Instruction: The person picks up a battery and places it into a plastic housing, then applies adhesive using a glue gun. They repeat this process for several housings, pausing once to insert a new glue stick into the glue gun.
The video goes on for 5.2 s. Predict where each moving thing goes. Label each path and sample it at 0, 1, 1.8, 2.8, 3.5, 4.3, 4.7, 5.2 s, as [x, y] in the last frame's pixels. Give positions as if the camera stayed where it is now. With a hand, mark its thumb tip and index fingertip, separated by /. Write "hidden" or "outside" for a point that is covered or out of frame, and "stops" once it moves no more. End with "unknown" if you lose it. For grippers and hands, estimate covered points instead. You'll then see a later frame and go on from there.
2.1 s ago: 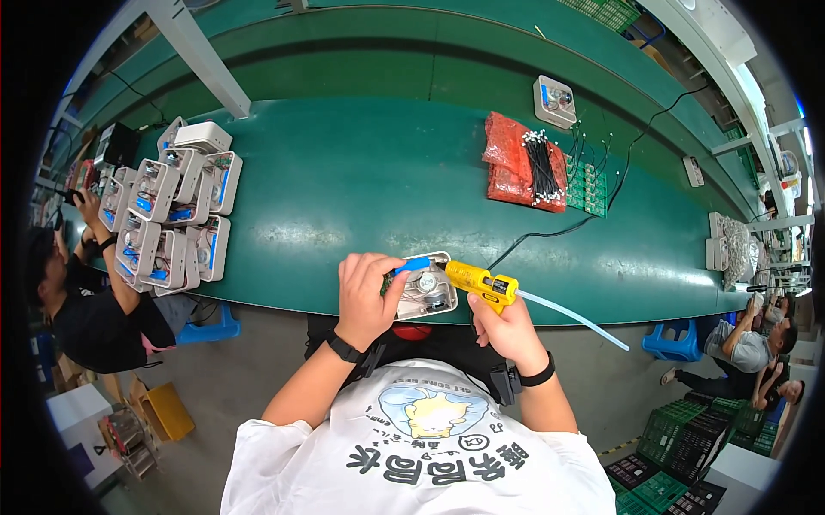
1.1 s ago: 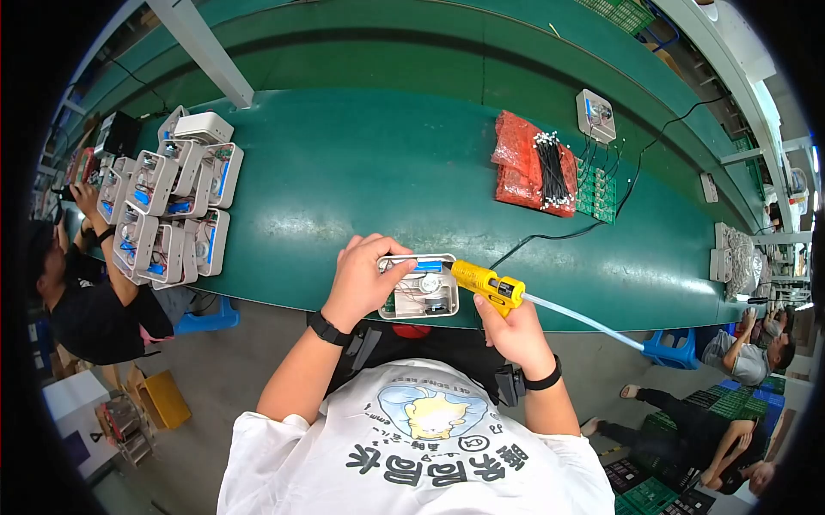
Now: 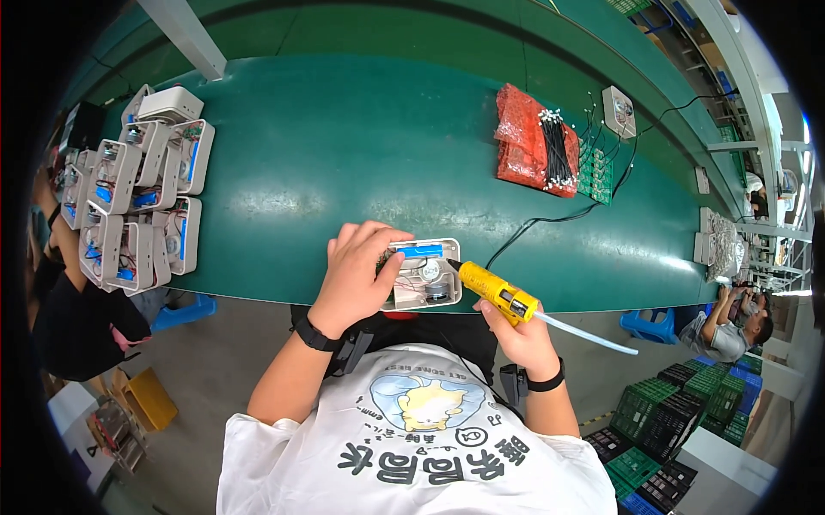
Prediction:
yellow hot glue gun: [499, 294] [493, 292] [462, 284] [460, 280] [455, 274] [532, 255] [525, 252] [523, 250]
white plastic housing: [421, 274] [418, 273] [413, 274] [413, 280] [414, 282] [433, 28] stops
white plastic housing: [113, 176] [113, 176] [113, 176] [113, 176] [113, 176] [113, 176] [113, 176] [118, 151]
blue cylindrical battery: [103, 193] [103, 193] [103, 193] [103, 193] [103, 193] [103, 193] [103, 193] [105, 170]
white plastic housing: [99, 245] [99, 245] [99, 245] [99, 245] [99, 245] [99, 245] [104, 232] [96, 202]
left hand: [396, 258]/[407, 240] [397, 257]/[408, 239] [382, 272]/[406, 241] [385, 270]/[403, 240] [381, 265]/[400, 238] [315, 196]/[307, 148] [112, 191]/[86, 203] [104, 179]/[88, 164]
right hand: [482, 308]/[478, 302] [479, 304]/[483, 301] [450, 300]/[450, 291] [447, 297]/[449, 285] [445, 290]/[447, 279] [524, 263]/[514, 262] [518, 262]/[507, 260] [516, 260]/[505, 258]

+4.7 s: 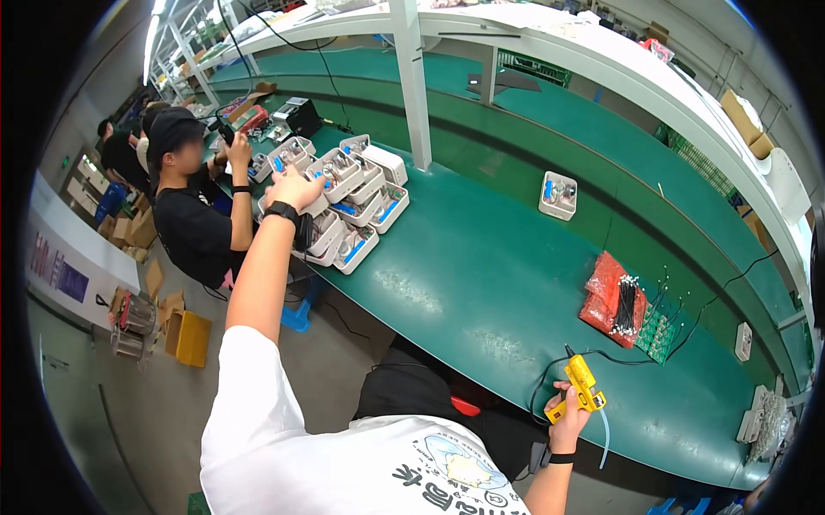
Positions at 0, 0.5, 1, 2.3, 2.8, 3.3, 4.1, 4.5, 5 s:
yellow hot glue gun: [581, 382] [581, 381] [578, 384] [523, 373] [506, 361] [534, 379] stops
white plastic housing: [334, 173] [348, 164] [472, 349] [487, 348] stops
blue cylindrical battery: [321, 179] [335, 166] [481, 337] [458, 319] [456, 319] [485, 339] [496, 340] stops
white plastic housing: [299, 200] [313, 178] [489, 309] [485, 297] stops
left hand: [323, 182]/[294, 171] [329, 171]/[319, 151] [474, 325]/[506, 312] [467, 331]/[463, 315] [464, 331]/[460, 315] [479, 337]/[486, 329] [483, 344]/[482, 336] [483, 334]/[486, 304] [476, 332]/[477, 282]
right hand: [573, 387]/[566, 386] [573, 386]/[565, 384] [569, 389]/[564, 383] [512, 382]/[510, 371] [496, 370]/[497, 359] [521, 383]/[525, 375] [521, 388]/[522, 380] stops

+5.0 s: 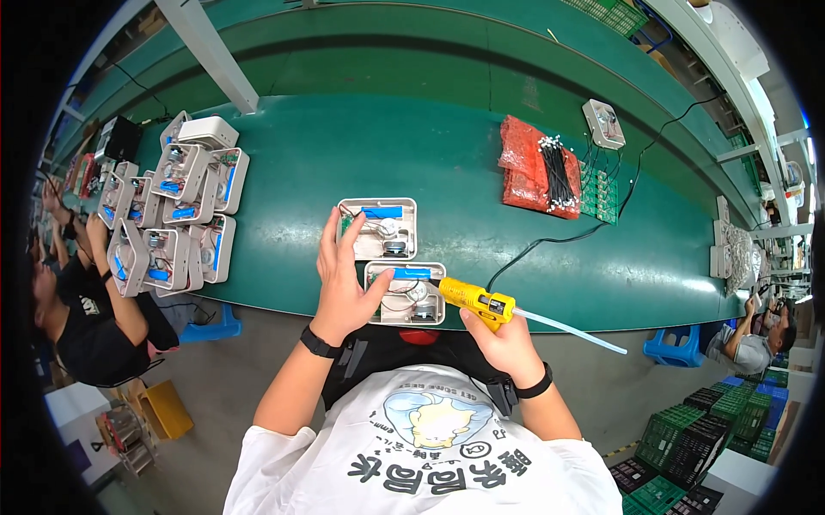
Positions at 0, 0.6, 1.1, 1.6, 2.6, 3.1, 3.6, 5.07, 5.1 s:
yellow hot glue gun: [477, 301] [489, 299] [485, 291] [446, 293] [543, 279] [539, 278] [537, 277] [464, 295] [473, 294]
white plastic housing: [405, 294] [402, 293] [399, 293] [396, 292] [335, 181] [380, 52] stops
blue cylindrical battery: [411, 273] [406, 273] [406, 274] [406, 274] [328, 160] [380, 41] stops
white plastic housing: [378, 228] [378, 228] [378, 228] [378, 228] [378, 228] [378, 228] [414, 295] stops
blue cylindrical battery: [382, 212] [382, 212] [382, 212] [382, 212] [382, 212] [382, 212] [382, 212] [400, 261] [406, 264]
left hand: [388, 272]/[361, 216] [385, 279]/[363, 235] [408, 327]/[392, 290] [402, 323]/[387, 287] [341, 222]/[310, 195] [370, 232]/[358, 164] [407, 292]/[407, 269] [387, 274]/[386, 259] [389, 274]/[389, 259]
right hand: [464, 314]/[463, 302] [472, 319]/[472, 307] [469, 310]/[459, 293] [435, 310]/[432, 307] [539, 290]/[523, 290] [529, 288]/[516, 286] [527, 287]/[515, 286] [455, 308]/[447, 301] [460, 308]/[452, 302]

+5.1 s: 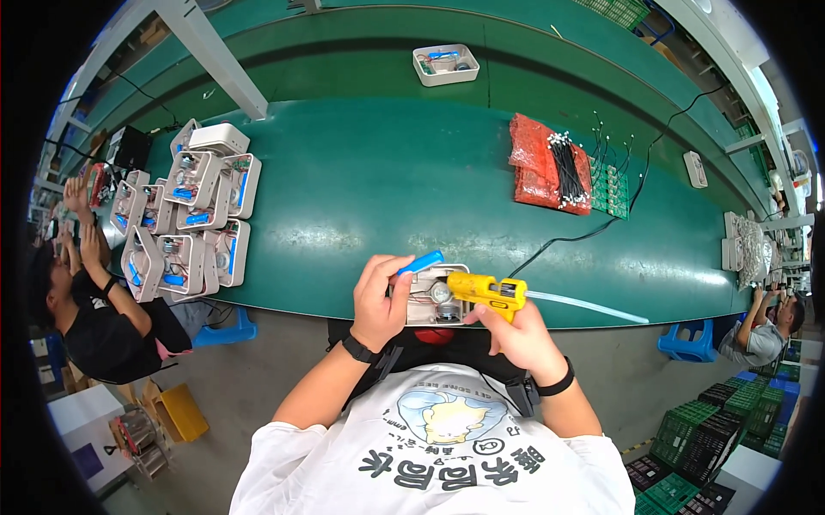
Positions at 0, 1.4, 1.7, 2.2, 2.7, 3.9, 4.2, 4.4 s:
yellow hot glue gun: [487, 291] [499, 290] [505, 298] [499, 298] [506, 297] [500, 290] stops
blue cylindrical battery: [420, 263] [438, 275] stops
left hand: [404, 273]/[404, 258] [426, 275]/[415, 262] [426, 275]/[413, 264] [418, 275]/[420, 261] stops
right hand: [476, 306]/[467, 300] [490, 306]/[485, 296] [495, 310]/[487, 301] [491, 315]/[488, 303] [495, 309]/[486, 294] [490, 305]/[479, 295] [489, 301]/[476, 284] [488, 303]/[477, 294]

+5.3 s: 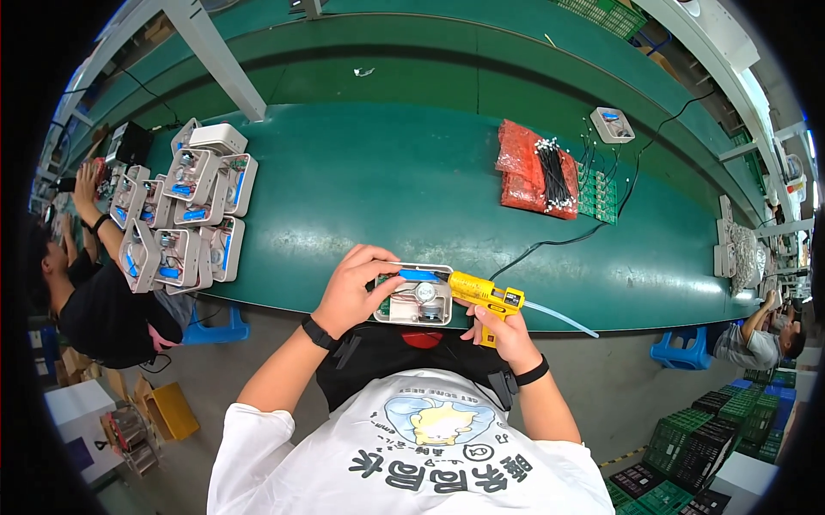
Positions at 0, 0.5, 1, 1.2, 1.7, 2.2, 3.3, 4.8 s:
yellow hot glue gun: [486, 295] [485, 296] [490, 294] [494, 296] [451, 294] [447, 287] [524, 269] [521, 276]
white plastic housing: [414, 295] [414, 296] [415, 294] [416, 296] [426, 299] [427, 296] [496, 63] [496, 63]
white plastic housing: hidden hidden hidden hidden [127, 197] [127, 197] [127, 197] [135, 137]
blue cylindrical battery: hidden hidden hidden hidden hidden hidden [119, 217] [122, 147]
white plastic housing: [138, 256] [138, 256] [138, 256] [138, 256] [138, 256] [138, 256] [143, 252] [163, 199]
left hand: [398, 284]/[395, 272] [400, 282]/[399, 273] [402, 272]/[407, 263] [404, 275]/[411, 265] [386, 289]/[413, 260] [382, 285]/[402, 263] [151, 234]/[118, 237] [182, 192]/[147, 171]
right hand: [478, 310]/[467, 307] [477, 310]/[465, 299] [481, 311]/[472, 308] [484, 310]/[473, 305] [443, 313]/[440, 301] [442, 306]/[443, 295] [517, 280]/[509, 281] [513, 288]/[502, 283]

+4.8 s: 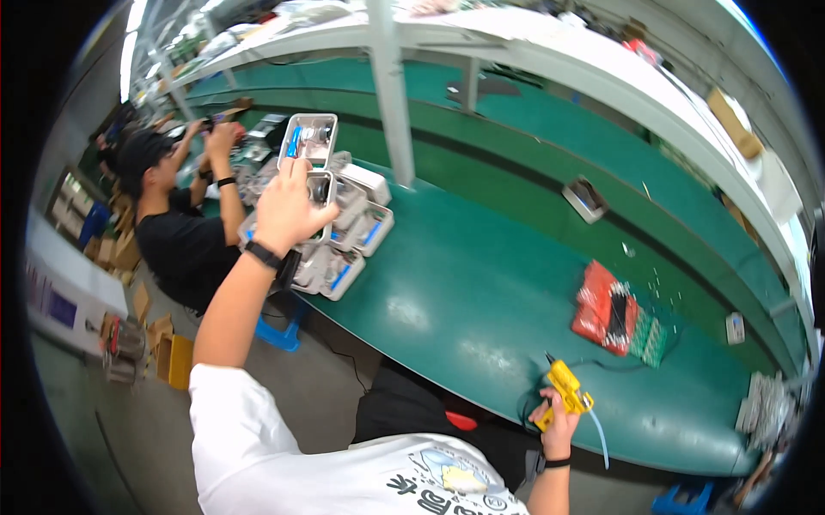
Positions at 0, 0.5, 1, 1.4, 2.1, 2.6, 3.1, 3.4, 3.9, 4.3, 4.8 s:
yellow hot glue gun: [566, 388] [572, 389] [575, 389] [576, 391] [581, 418] [550, 404] [537, 397] [542, 404] [558, 417] [556, 422] [563, 421]
white plastic housing: [308, 140] [500, 363] [505, 385] [506, 389] [518, 396] stops
blue cylindrical battery: [294, 140] [510, 351] [512, 372] [515, 375] [529, 378] [537, 372] [537, 361] [537, 359] [530, 357] [536, 362] [529, 382]
white plastic housing: [309, 203] [447, 340] [441, 332] stops
left hand: [329, 209]/[306, 173] [431, 370]/[470, 353] [481, 399]/[497, 374] [501, 376]/[501, 367] [518, 381]/[518, 372] [514, 366]/[516, 360] [507, 366]/[516, 361] [510, 362]/[519, 358] [526, 361]/[516, 351] [532, 371]/[528, 359] [516, 385]/[523, 372]
right hand: [556, 396]/[548, 390] [562, 398]/[554, 392] [563, 399]/[554, 393] [568, 399]/[558, 394] [571, 429]/[563, 422] [539, 414]/[536, 406] [529, 407]/[532, 394] [533, 413]/[535, 401] [546, 425]/[549, 418] stops

